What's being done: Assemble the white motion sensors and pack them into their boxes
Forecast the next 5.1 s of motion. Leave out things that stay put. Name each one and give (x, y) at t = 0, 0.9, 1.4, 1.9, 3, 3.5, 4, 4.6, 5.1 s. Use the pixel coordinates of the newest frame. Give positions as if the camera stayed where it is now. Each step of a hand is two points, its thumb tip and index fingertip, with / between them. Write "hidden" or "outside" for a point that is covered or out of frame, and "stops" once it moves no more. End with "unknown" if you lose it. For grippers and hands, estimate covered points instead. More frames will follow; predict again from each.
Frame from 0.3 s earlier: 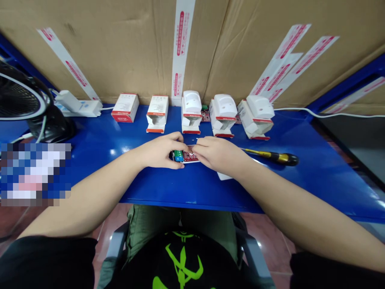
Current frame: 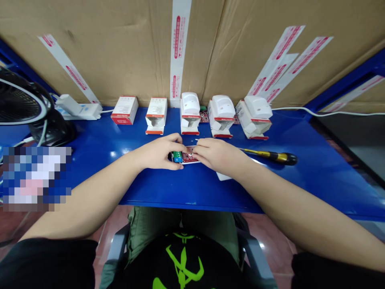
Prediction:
black and yellow screwdriver: (263, 154) (263, 154) (263, 154) (263, 154) (261, 153) hidden hidden (239, 90) (250, 80)
right hand: (194, 153)/(192, 156) (192, 152)/(191, 155) (196, 150)/(197, 156) (196, 150)/(195, 156) (275, 159)/(272, 153) unknown

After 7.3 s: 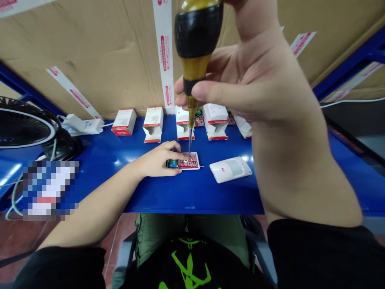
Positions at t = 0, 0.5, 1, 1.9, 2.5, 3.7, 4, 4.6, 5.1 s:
white motion sensor cover: (230, 169) (230, 169) (230, 169) (230, 169) (210, 159) (183, 159) stops
black and yellow screwdriver: (194, 92) (197, 90) (227, 83) (256, 155) stops
left hand: (181, 171)/(190, 161) (181, 171)/(190, 161) (180, 171)/(188, 160) (172, 175)/(183, 151) (171, 173)/(180, 146) (172, 172)/(180, 153) (172, 172)/(180, 157) (176, 171)/(182, 156) (175, 176)/(181, 157)
right hand: (180, 87)/outside (185, 98)/(182, 0) unknown

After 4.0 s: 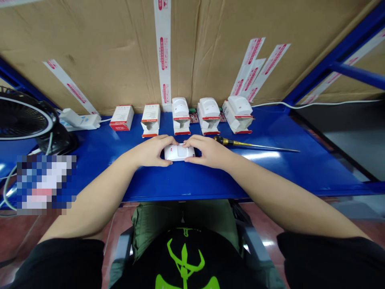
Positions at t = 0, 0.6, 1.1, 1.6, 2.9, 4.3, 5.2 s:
white motion sensor cover: (179, 152) (180, 152) (179, 152) (177, 154) (176, 158) (173, 147) (173, 146)
left hand: (169, 163)/(176, 149) (173, 162)/(179, 148) (172, 166)/(177, 149) (181, 160)/(180, 143) (179, 171)/(185, 151) (180, 157)/(183, 145) (184, 157)/(181, 142)
right hand: (185, 160)/(181, 152) (190, 160)/(182, 151) (190, 159)/(180, 151) (187, 158)/(177, 146) (182, 153)/(180, 154) (186, 144)/(186, 146) (186, 143)/(181, 147)

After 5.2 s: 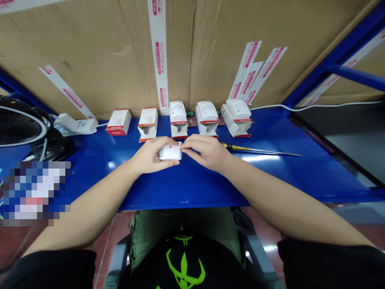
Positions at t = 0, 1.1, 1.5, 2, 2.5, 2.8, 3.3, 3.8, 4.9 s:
white motion sensor cover: (170, 152) (172, 150) (173, 150) (173, 153) (174, 162) (173, 155) (173, 149) stops
left hand: (180, 164)/(177, 149) (182, 162)/(178, 145) (181, 162)/(180, 147) (181, 166)/(182, 150) (184, 175)/(181, 162) (183, 167)/(181, 152) (181, 154)/(178, 143) stops
right hand: (183, 150)/(178, 153) (177, 151)/(184, 147) (178, 151)/(185, 147) (180, 158)/(185, 152) (185, 162)/(187, 159) (180, 157)/(185, 152) (180, 145)/(182, 147) (183, 144)/(181, 148) (183, 144)/(179, 150)

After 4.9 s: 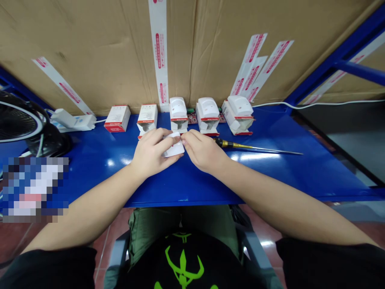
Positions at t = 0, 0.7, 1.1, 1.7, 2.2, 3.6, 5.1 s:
white motion sensor cover: (173, 146) (173, 145) (173, 146) (174, 147) (174, 147) (172, 155) (181, 155)
left hand: (181, 153)/(179, 141) (180, 152)/(179, 141) (179, 152)/(178, 140) (179, 152)/(179, 145) (184, 155)/(178, 140) (177, 163)/(180, 144) (183, 165)/(188, 147)
right hand: (182, 141)/(179, 147) (177, 137)/(187, 147) (183, 143)/(183, 145) (181, 142)/(185, 150) (185, 142)/(185, 143) (184, 164)/(180, 152) unknown

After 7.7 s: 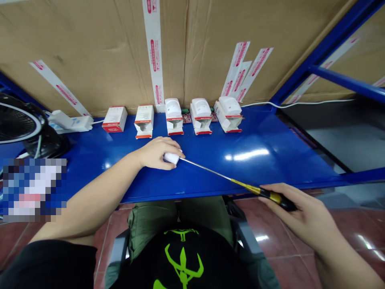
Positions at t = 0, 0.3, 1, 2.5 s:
black and yellow screwdriver: (247, 186) (248, 186) (243, 185) (219, 163)
right hand: (259, 196)/(257, 189) (255, 197)/(254, 185) (241, 187)/(235, 183) (210, 162)/(226, 168)

